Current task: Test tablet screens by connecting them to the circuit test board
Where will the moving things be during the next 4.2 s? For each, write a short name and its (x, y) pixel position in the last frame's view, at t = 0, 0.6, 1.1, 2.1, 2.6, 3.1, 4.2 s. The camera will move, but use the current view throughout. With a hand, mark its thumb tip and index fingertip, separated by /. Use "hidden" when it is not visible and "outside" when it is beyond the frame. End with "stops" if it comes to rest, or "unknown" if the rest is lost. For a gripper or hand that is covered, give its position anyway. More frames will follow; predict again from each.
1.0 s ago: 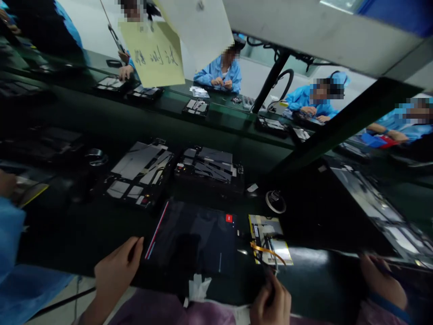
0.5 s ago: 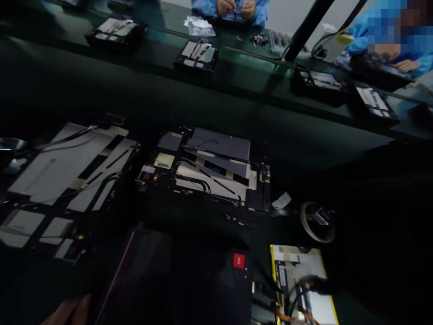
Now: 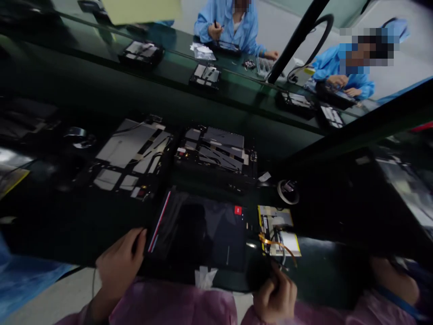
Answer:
black tablet screen assembly: (198, 231) (198, 231) (199, 214) (199, 212) (199, 211) (202, 214) (204, 208)
left hand: (143, 234)/(143, 232) (144, 228)/(153, 215) (155, 197)/(170, 199) (158, 193)/(172, 194) stops
right hand: (274, 276)/(272, 262) (234, 270)/(247, 246) (240, 266)/(256, 245) (241, 263)/(253, 242) (240, 255)/(250, 237) (243, 268)/(249, 251) (206, 278)/(200, 260)

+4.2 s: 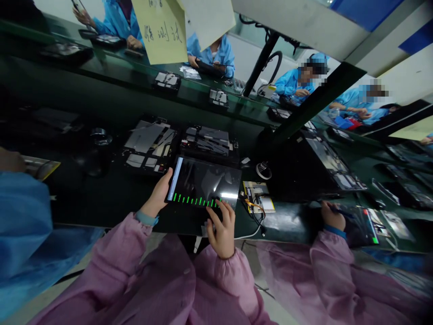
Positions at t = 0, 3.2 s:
left hand: (173, 168)/(181, 173) (169, 173)/(169, 175)
right hand: (212, 220)/(206, 208) (242, 195)/(239, 192)

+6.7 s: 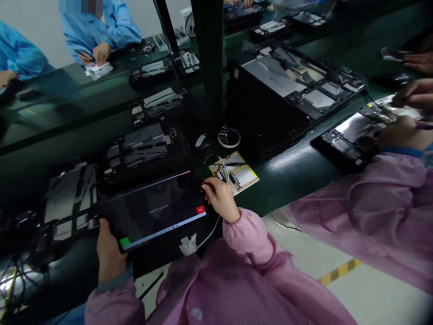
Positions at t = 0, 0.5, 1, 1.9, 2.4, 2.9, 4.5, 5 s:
right hand: (204, 185)/(202, 186) (207, 190)/(204, 181) (206, 192)/(200, 188) (206, 191)/(202, 189) (221, 194)/(218, 188) (122, 267)/(108, 256) (238, 164)/(230, 163) (259, 161)/(251, 159)

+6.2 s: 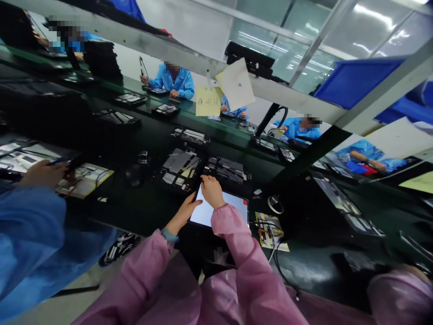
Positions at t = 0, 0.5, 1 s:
clear protective film: (219, 208) (225, 214) (256, 229)
left hand: (204, 200)/(203, 192) (196, 190)/(204, 194) (200, 195)/(198, 192)
right hand: (204, 182)/(200, 177) (239, 204)/(233, 206) (295, 237)/(291, 237)

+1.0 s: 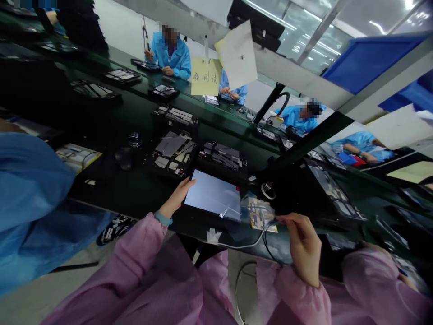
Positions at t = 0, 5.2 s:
black tablet screen assembly: (213, 196) (206, 207)
left hand: (195, 180)/(193, 177) (187, 196)/(181, 185)
right hand: (287, 220)/(282, 219) (267, 224)/(262, 222)

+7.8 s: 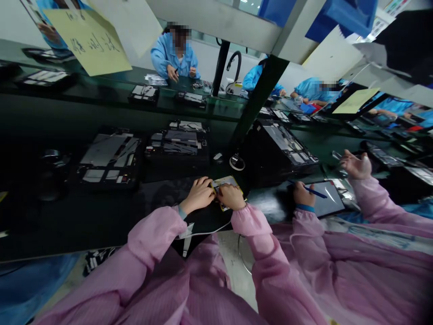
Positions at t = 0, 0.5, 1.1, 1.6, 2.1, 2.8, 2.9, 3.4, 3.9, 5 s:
black tablet screen assembly: (169, 199) (169, 199) (169, 204) (170, 196) (170, 198) (171, 208) (170, 205) (200, 110) (198, 121) (185, 125)
black tablet screen assembly: (177, 144) (177, 144) (177, 144) (177, 144) (177, 144) (177, 144) (177, 144) (177, 144) (177, 144) (186, 193)
left hand: (214, 194)/(213, 195) (215, 192)/(215, 194) (127, 218)/(126, 205) (128, 208)/(131, 197) (130, 210)/(135, 197) (139, 208)/(144, 197) (129, 207)/(142, 194) (164, 196)/(169, 199) (164, 193)/(169, 197) (173, 207)/(179, 209)
right hand: (218, 193)/(220, 193) (218, 190)/(222, 188) (201, 191)/(202, 181) (228, 199)/(219, 189) (201, 206)/(205, 189) (186, 220)/(170, 200) (191, 219)/(173, 197) (209, 124)/(205, 114) (196, 121)/(198, 122) (186, 179)/(186, 170)

